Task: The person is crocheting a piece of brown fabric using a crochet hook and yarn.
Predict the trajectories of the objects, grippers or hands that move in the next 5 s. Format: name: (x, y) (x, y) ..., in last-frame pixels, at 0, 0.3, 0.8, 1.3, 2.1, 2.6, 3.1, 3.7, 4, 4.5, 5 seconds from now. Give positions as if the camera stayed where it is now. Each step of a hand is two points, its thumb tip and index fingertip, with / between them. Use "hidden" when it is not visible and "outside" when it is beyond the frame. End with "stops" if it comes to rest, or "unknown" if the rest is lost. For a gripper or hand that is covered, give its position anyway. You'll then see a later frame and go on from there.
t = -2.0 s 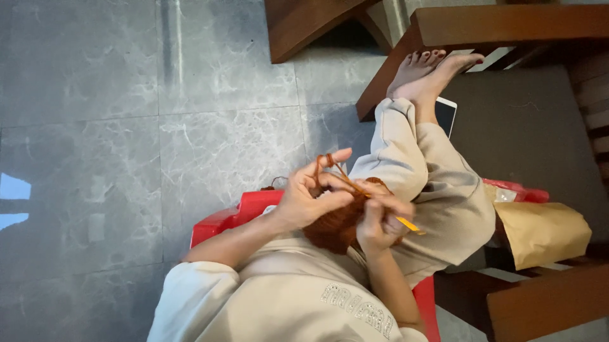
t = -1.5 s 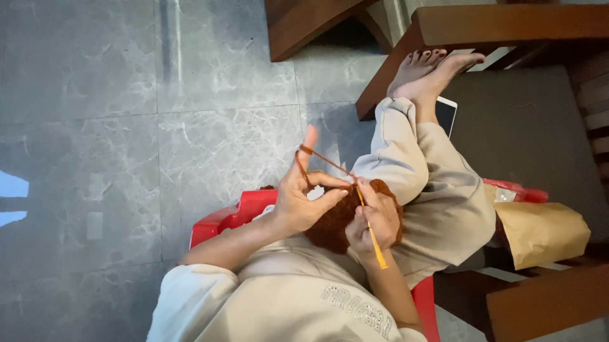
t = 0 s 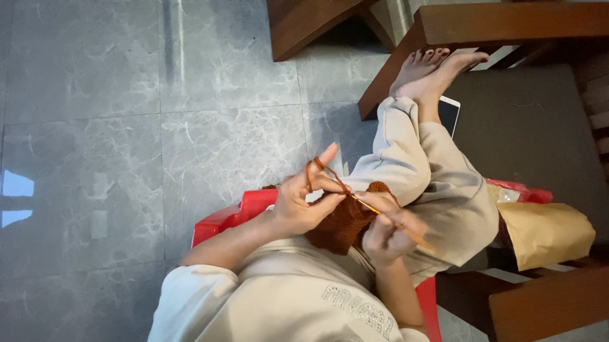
gold crochet hook: (390, 219) (368, 238) (400, 232) (404, 209) (399, 209) (393, 220) (397, 210) (419, 226) (419, 217) (394, 221) (380, 202)
left hand: (344, 191)/(338, 168) (346, 187)/(349, 182) (349, 207)/(344, 146) (351, 207)/(355, 155) (309, 175)/(311, 195) (364, 207)/(356, 146) (361, 206)/(352, 154) (356, 201)/(358, 163) (355, 207)/(362, 169) (364, 217)/(362, 171) (372, 205)/(365, 156)
right hand: (381, 219)/(360, 209) (356, 217)/(359, 222) (381, 222)/(384, 218) (412, 209)/(405, 210) (387, 205)/(386, 206) (382, 218)/(384, 215) (393, 210)/(392, 205) (417, 226)/(412, 223) (423, 217)/(416, 217) (379, 221)/(383, 217) (374, 216)/(380, 216)

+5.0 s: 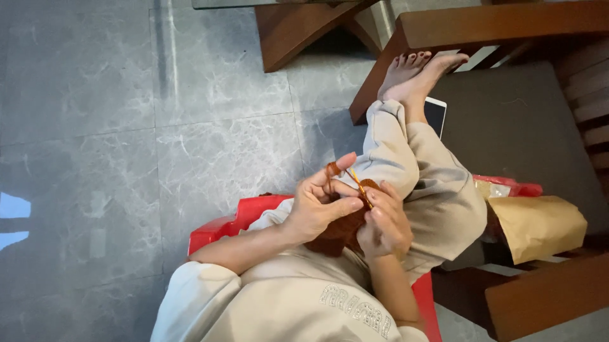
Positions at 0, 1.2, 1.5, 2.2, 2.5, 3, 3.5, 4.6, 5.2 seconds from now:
gold crochet hook: (369, 201) (404, 245) (381, 233) (381, 225) (394, 226) (386, 227) (388, 222) (420, 242) (410, 217)
brown crocheted fabric with yarn: (343, 228) (344, 225) (343, 233) (350, 226) (350, 227) (359, 214) (351, 231) (350, 226) (337, 231)
left hand: (362, 204)/(352, 157) (359, 214)/(357, 179) (360, 224)/(357, 193) (367, 213)/(363, 181) (340, 226)/(340, 217) (364, 230)/(358, 148) (370, 219)/(361, 160) (358, 205)/(356, 161) (352, 214)/(354, 172)
right hand: (364, 216)/(370, 215) (400, 240)/(398, 225) (389, 235)/(394, 225) (374, 226)/(378, 227) (385, 229)/(396, 230) (380, 228)/(384, 230) (374, 226)/(377, 212) (421, 245)/(419, 234) (423, 218)/(414, 215)

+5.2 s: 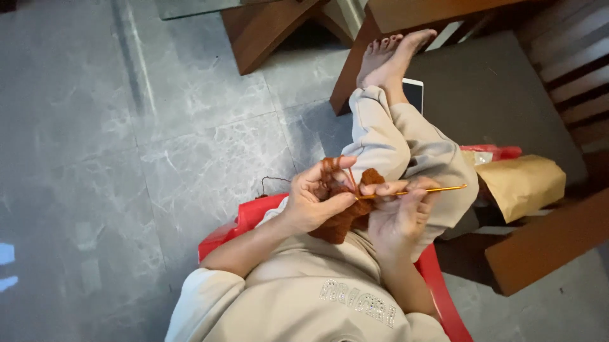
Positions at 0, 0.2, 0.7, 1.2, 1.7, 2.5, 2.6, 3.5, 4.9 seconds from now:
gold crochet hook: (411, 193) (392, 206) (374, 225) (408, 196) (418, 207) (422, 218) (425, 224) (418, 253) (403, 248)
brown crocheted fabric with yarn: (344, 217) (346, 214) (349, 220) (351, 221) (353, 224) (359, 223) (359, 225) (358, 225) (352, 222)
left hand: (357, 199)/(352, 159) (356, 196)/(346, 156) (356, 206)/(355, 169) (357, 209)/(361, 175) (357, 214)/(363, 185) (355, 213)/(365, 188) (356, 214)/(365, 187) (360, 215)/(364, 186) (354, 207)/(352, 176)
right hand: (423, 191)/(414, 190) (396, 207)/(392, 205) (366, 208)/(370, 210) (408, 194)/(404, 193) (414, 206)/(410, 204) (414, 216)/(411, 217) (414, 221)/(413, 222) (390, 238)/(394, 230) (383, 232)/(390, 225)

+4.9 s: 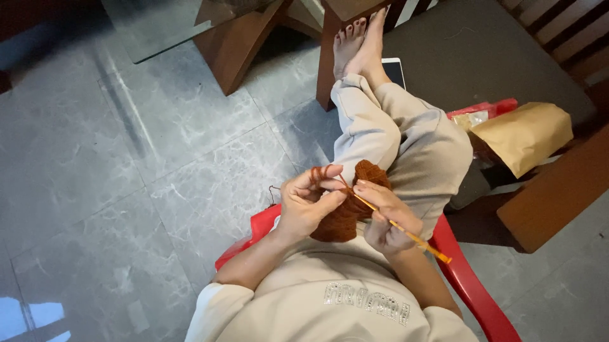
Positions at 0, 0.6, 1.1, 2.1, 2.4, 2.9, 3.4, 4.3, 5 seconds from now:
gold crochet hook: (400, 227) (386, 213) (372, 214) (413, 209) (410, 197) (403, 198) (392, 215) (398, 225) (413, 196)
left hand: (346, 197)/(338, 168) (357, 210)/(347, 179) (349, 197)/(300, 144) (348, 207)/(326, 145) (346, 214)/(338, 154) (349, 199)/(317, 139) (354, 225)/(342, 157) (350, 203)/(334, 158) (347, 208)/(348, 177)
right hand: (378, 215)/(382, 207) (369, 209)/(372, 206) (351, 200)/(353, 204) (399, 207)/(398, 208) (400, 197)/(398, 201) (391, 194)/(388, 194) (377, 214)/(374, 208) (379, 223)/(378, 211) (385, 197)/(386, 200)

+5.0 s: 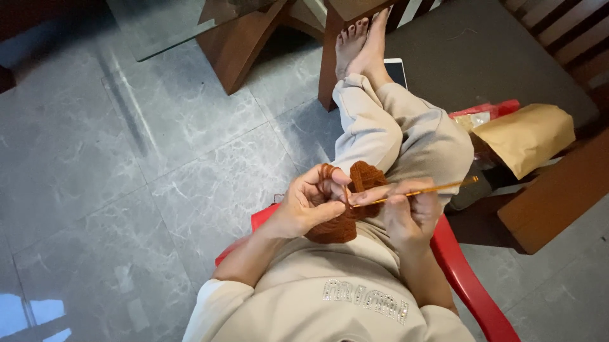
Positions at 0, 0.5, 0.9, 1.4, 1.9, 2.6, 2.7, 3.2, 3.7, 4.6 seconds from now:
gold crochet hook: (412, 193) (408, 186) (407, 188) (368, 195) (393, 214) (371, 225) (364, 211) (386, 185) (408, 195) (360, 200)
left hand: (347, 205)/(348, 174) (346, 205)/(348, 171) (343, 209)/(347, 177) (350, 198)/(338, 162) (332, 201)/(325, 194) (345, 200)/(302, 137) (347, 200)/(313, 148) (347, 202)/(323, 146) (342, 197)/(324, 149) (349, 206)/(322, 149)
right hand: (384, 194)/(385, 197) (398, 188)/(394, 190) (393, 193)/(389, 192) (361, 194)/(365, 193) (378, 208)/(385, 204) (363, 204)/(361, 196) (349, 199)/(354, 203) (387, 185)/(383, 183) (406, 198)/(399, 197) (353, 208)/(359, 209)

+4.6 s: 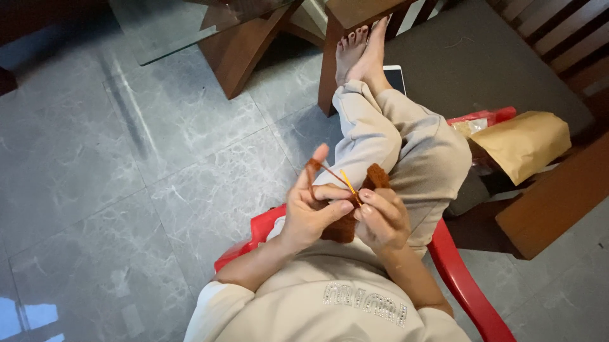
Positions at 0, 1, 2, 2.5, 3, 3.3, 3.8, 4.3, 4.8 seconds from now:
gold crochet hook: (362, 203) (358, 201) (405, 193) (379, 205) (390, 206) (397, 218) (409, 210) (373, 212) (373, 218)
left hand: (351, 208)/(324, 153) (348, 209)/(323, 160) (344, 206)/(338, 164) (350, 206)/(335, 161) (345, 200)/(330, 157) (346, 199)/(333, 159) (344, 208)/(346, 184) (347, 215)/(341, 191) (348, 207)/(302, 135)
right hand: (354, 210)/(361, 212) (360, 218)/(364, 212) (403, 192)/(400, 198) (364, 199)/(377, 201) (380, 208)/(382, 204) (385, 218)/(393, 211) (393, 205)/(405, 207) (359, 211)/(373, 210) (351, 210)/(365, 212)

